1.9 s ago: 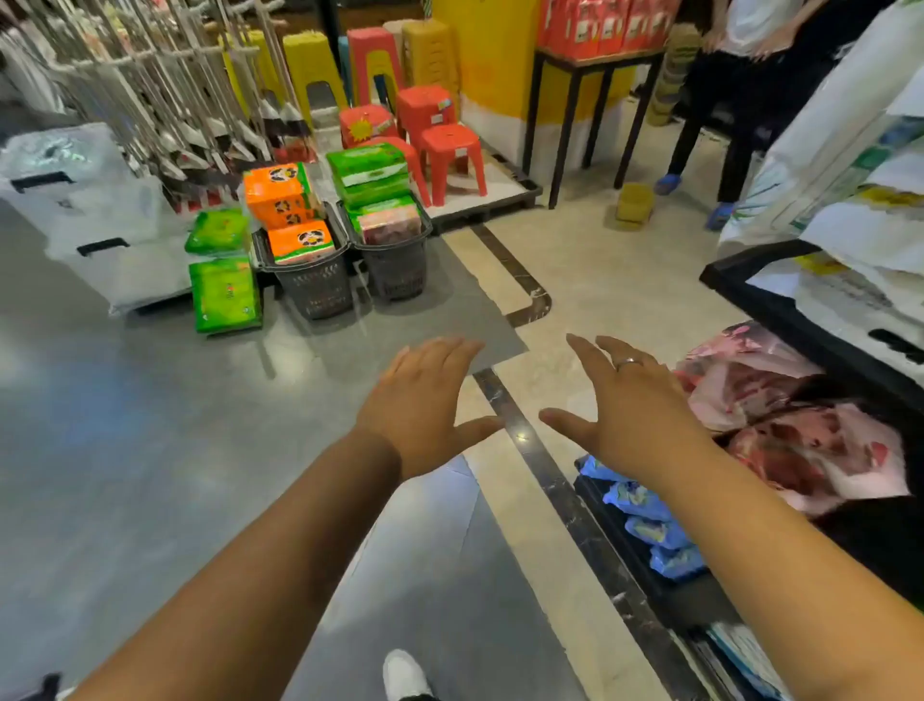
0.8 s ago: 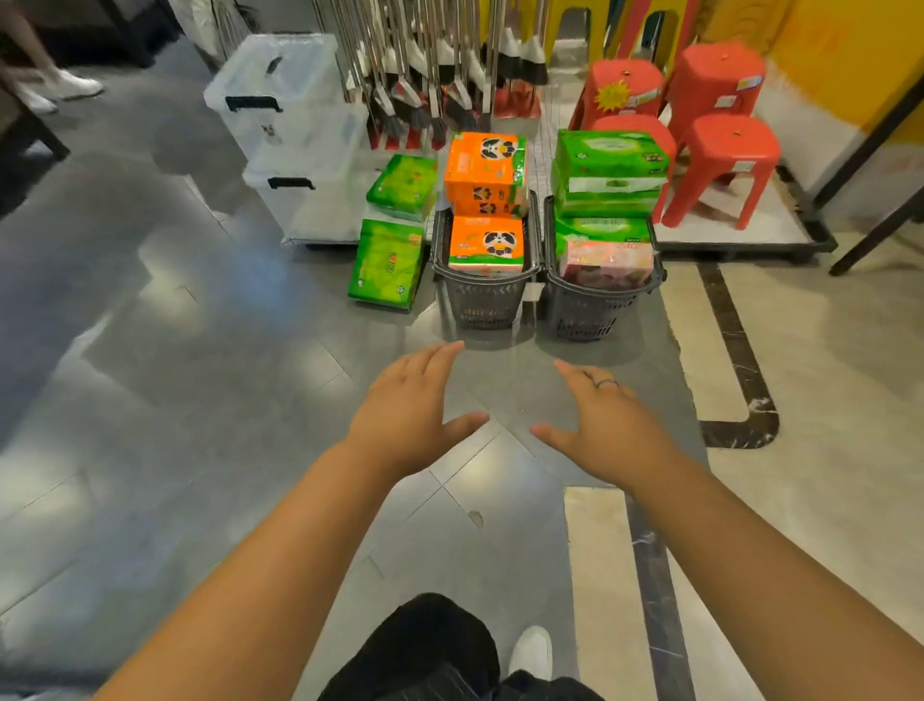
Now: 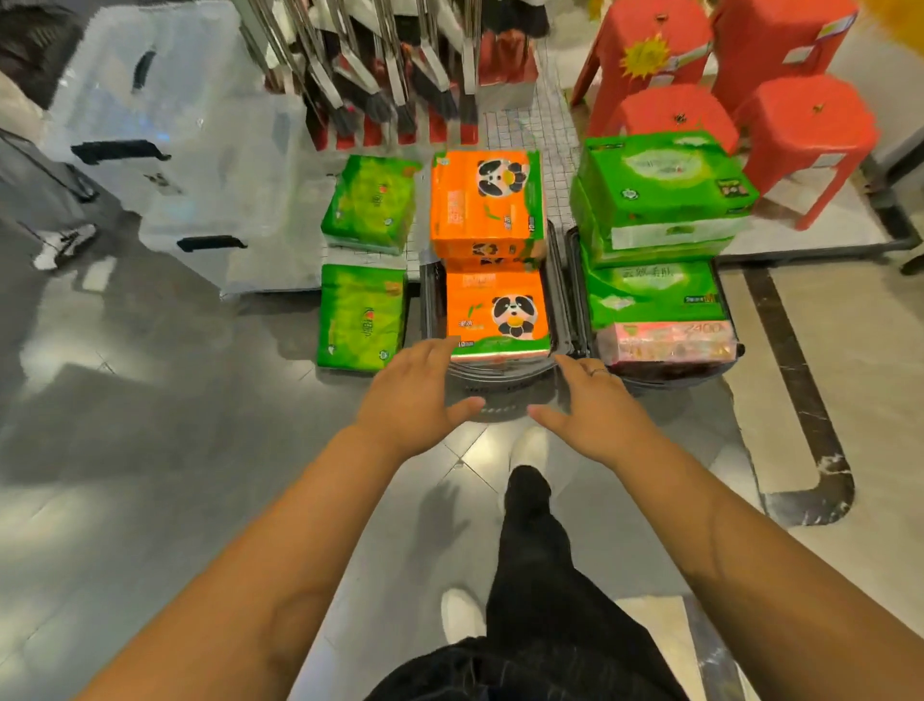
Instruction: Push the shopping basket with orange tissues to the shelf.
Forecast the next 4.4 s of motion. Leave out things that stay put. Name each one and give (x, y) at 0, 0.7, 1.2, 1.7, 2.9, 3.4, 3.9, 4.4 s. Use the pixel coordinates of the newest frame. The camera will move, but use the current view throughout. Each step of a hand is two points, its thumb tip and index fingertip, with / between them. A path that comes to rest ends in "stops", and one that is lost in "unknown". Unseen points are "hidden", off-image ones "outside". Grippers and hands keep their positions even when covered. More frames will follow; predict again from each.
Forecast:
gray shopping basket with orange tissues: (495, 293) (495, 293) (494, 302) (486, 305) (488, 281) (505, 262) (597, 451) outside
left hand: (484, 383)/(455, 317) (463, 285)/(441, 267) (462, 307)/(434, 286) (445, 298)/(426, 273) (433, 260)/(414, 226) (419, 210)/(428, 159) (518, 348)/(573, 281) outside
right hand: (529, 395)/(556, 339) (520, 286)/(539, 267) (517, 301)/(548, 275) (513, 301)/(539, 278) (534, 274)/(565, 254) (546, 289)/(618, 267) (592, 576)/(731, 628) outside

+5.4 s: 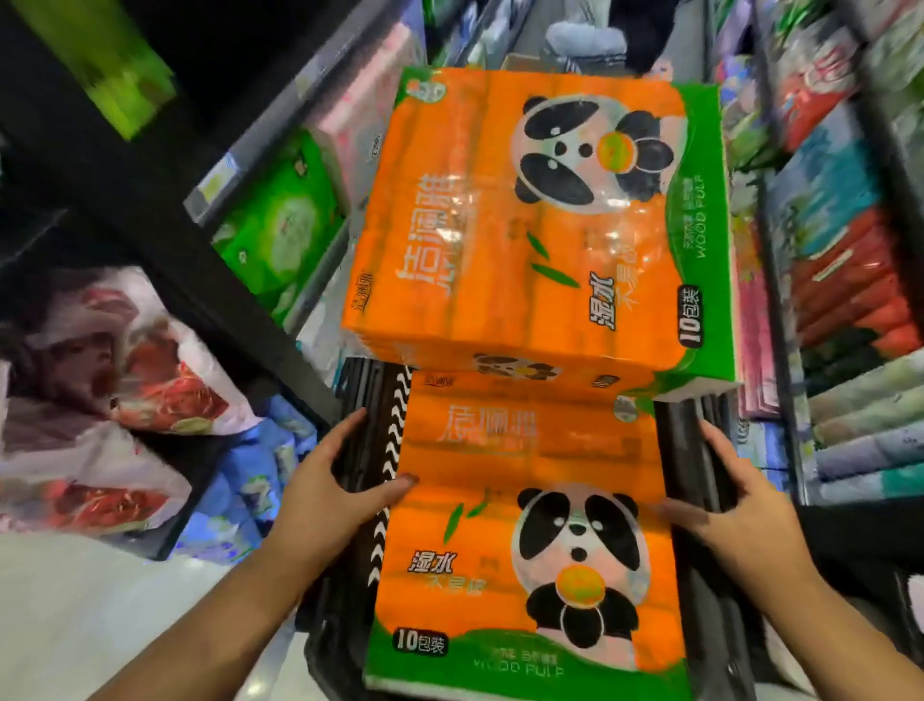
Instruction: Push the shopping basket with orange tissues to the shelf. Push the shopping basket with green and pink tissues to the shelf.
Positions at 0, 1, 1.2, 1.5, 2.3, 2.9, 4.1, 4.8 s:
gray shopping basket with orange tissues: (527, 448) (531, 82) (528, 86) (516, 120) (498, 162) (500, 145) hidden hidden
left hand: (415, 461)/(370, 385) (474, 95)/(458, 72) (478, 100)/(463, 80) (475, 127)/(463, 114) (464, 167)/(454, 155) (473, 156)/(466, 139) (684, 268)/(774, 261) outside
right hand: (645, 477)/(695, 392) (575, 98)/(604, 82) (568, 96)/(593, 90) (547, 134)/(569, 128) (523, 179)/(545, 173) (532, 168)/(559, 163) (696, 319)/(768, 374) outside

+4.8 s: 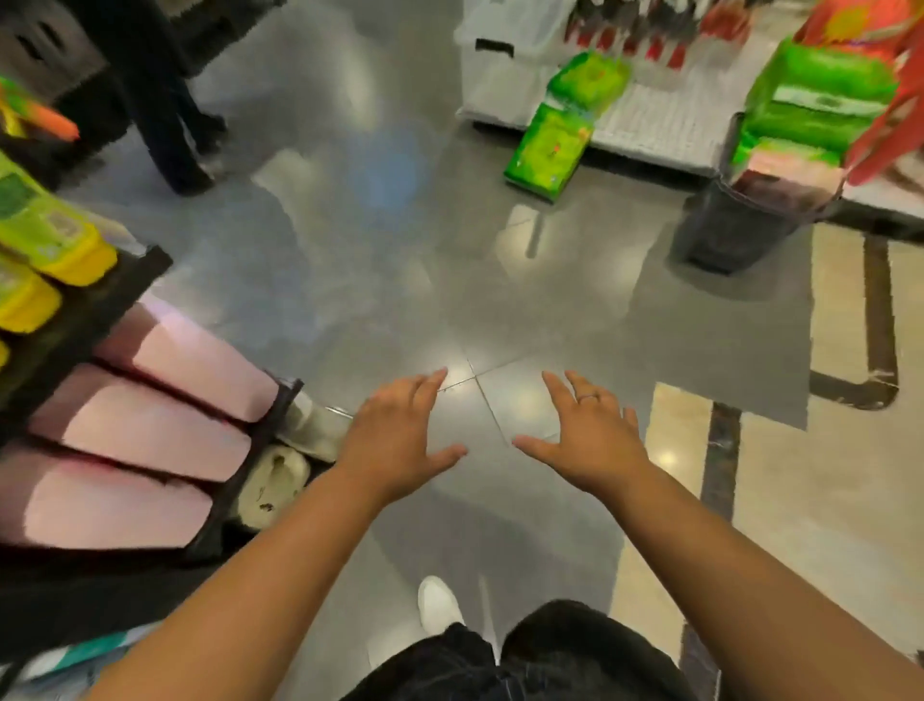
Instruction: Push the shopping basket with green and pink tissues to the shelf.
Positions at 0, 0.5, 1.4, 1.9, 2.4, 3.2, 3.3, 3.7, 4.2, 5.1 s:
gray shopping basket with green and pink tissues: (765, 195) (765, 195) (765, 195) (765, 195) (765, 195) (748, 192) (746, 191) (750, 191) (750, 196) (860, 127)
green 6+2 tissue pack: (823, 87) (823, 87) (823, 87) (823, 87) (823, 87) (823, 87) (823, 87) (801, 122) (804, 121) outside
left hand: (476, 431)/(447, 350) (640, 212)/(631, 154) (808, 44)/(815, 14) (853, 62)/(841, 47) (789, 119)/(765, 117) (754, 147)/(748, 133) (753, 148)/(748, 132) (753, 149)/(749, 131) (755, 152)/(744, 136) (872, 50)/(877, 26)
right hand: (518, 424)/(553, 358) (659, 234)/(695, 200) (822, 69)/(862, 62) (869, 74)/(892, 69) (829, 139)/(848, 138) (819, 164)/(830, 161) (819, 163)/(829, 162) (819, 163)/(831, 158) (823, 165)/(834, 161) outside

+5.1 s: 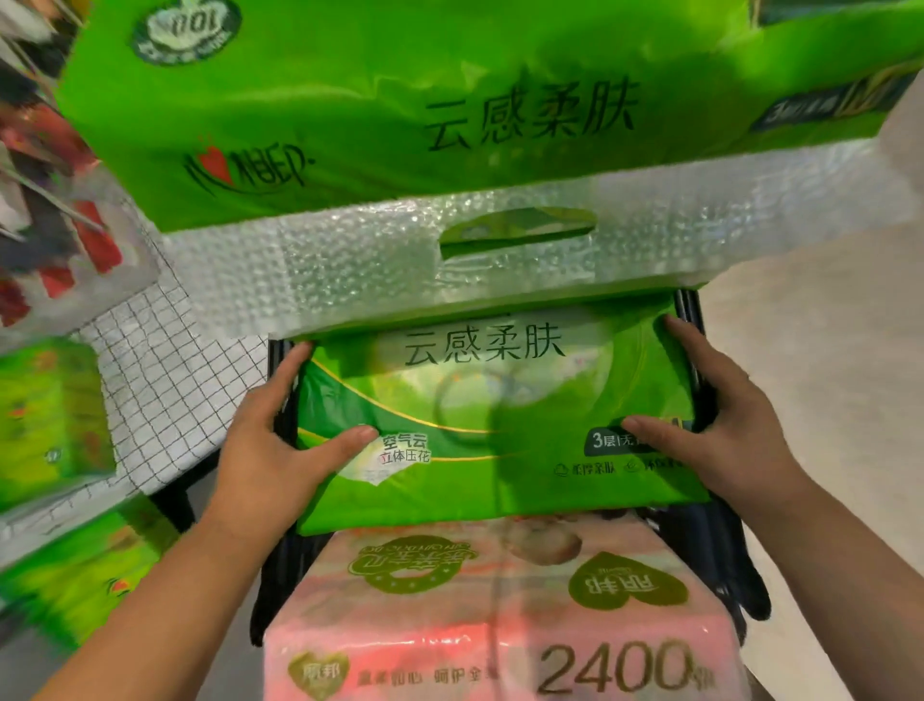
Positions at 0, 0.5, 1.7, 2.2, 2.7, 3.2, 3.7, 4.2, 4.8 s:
gray shopping basket with green and pink tissues: (491, 405) (832, 694) hidden hidden hidden hidden hidden hidden hidden
left hand: (376, 438)/(311, 340) outside/(654, 516) unknown
right hand: (640, 421)/(669, 311) outside unknown

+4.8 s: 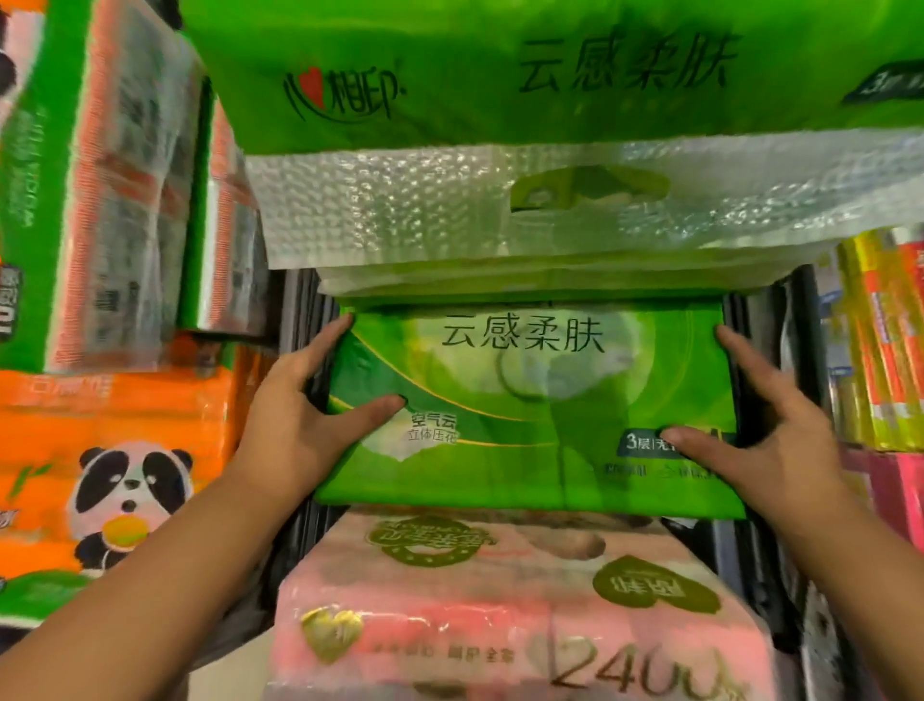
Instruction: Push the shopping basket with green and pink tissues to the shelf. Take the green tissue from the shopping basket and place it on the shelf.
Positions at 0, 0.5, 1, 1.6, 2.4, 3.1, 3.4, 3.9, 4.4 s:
green 6+2 tissue pack: (592, 51) (571, 100) (564, 92) (564, 92) (531, 104) (577, 2) (566, 40) (514, 23) outside
left hand: (395, 403)/(347, 309) (413, 392)/(361, 315) (408, 431)/(349, 331) (223, 338)/(151, 66) (385, 199)/outside unknown
right hand: (685, 442)/(721, 324) (654, 406)/(690, 320) (649, 424)/(692, 332) (738, 436)/(851, 204) (746, 171)/outside unknown

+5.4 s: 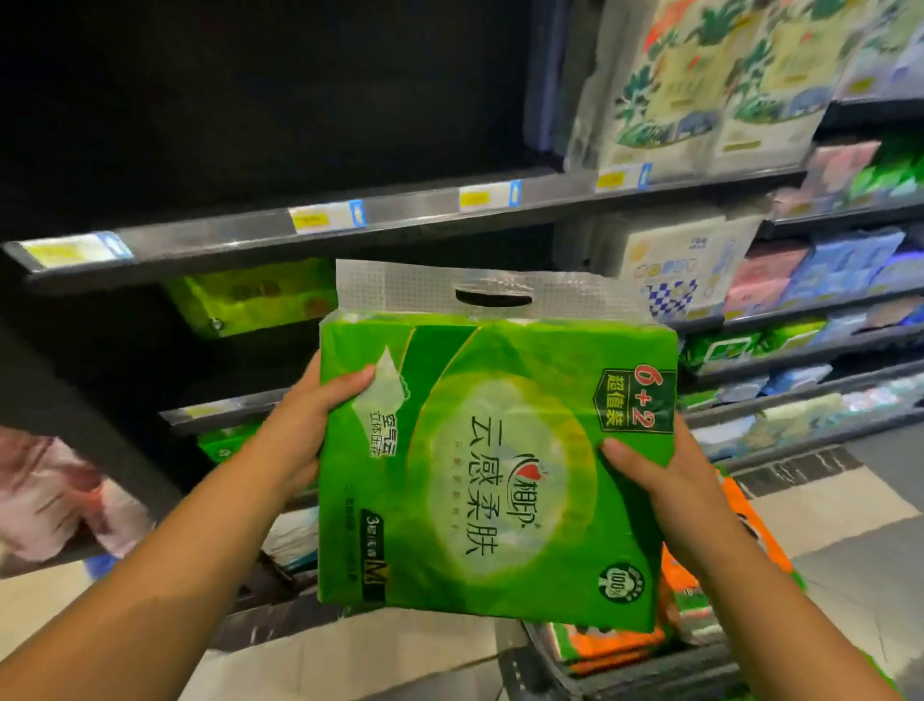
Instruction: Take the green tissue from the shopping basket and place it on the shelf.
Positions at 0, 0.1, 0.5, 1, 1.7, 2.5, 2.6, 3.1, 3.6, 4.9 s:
green 6+2 tissue pack: (494, 465) (450, 439) (248, 303) (119, 121) (125, 71) (113, 100) (115, 100) (128, 98) (143, 97) (154, 85)
left hand: (379, 381)/(372, 347) (321, 351)/(318, 319) (73, 198)/(111, 184) outside outside outside (23, 99)/outside (78, 122)/outside (116, 138)/outside (156, 160)/(94, 65)
right hand: (589, 457)/(616, 412) (541, 421)/(567, 377) (359, 259)/(380, 224) (213, 89)/(272, 19) (232, 74)/outside (204, 91)/(253, 42) (204, 89)/(248, 55) (217, 169)/(255, 119) (226, 163)/(267, 112) (225, 144)/(259, 74)

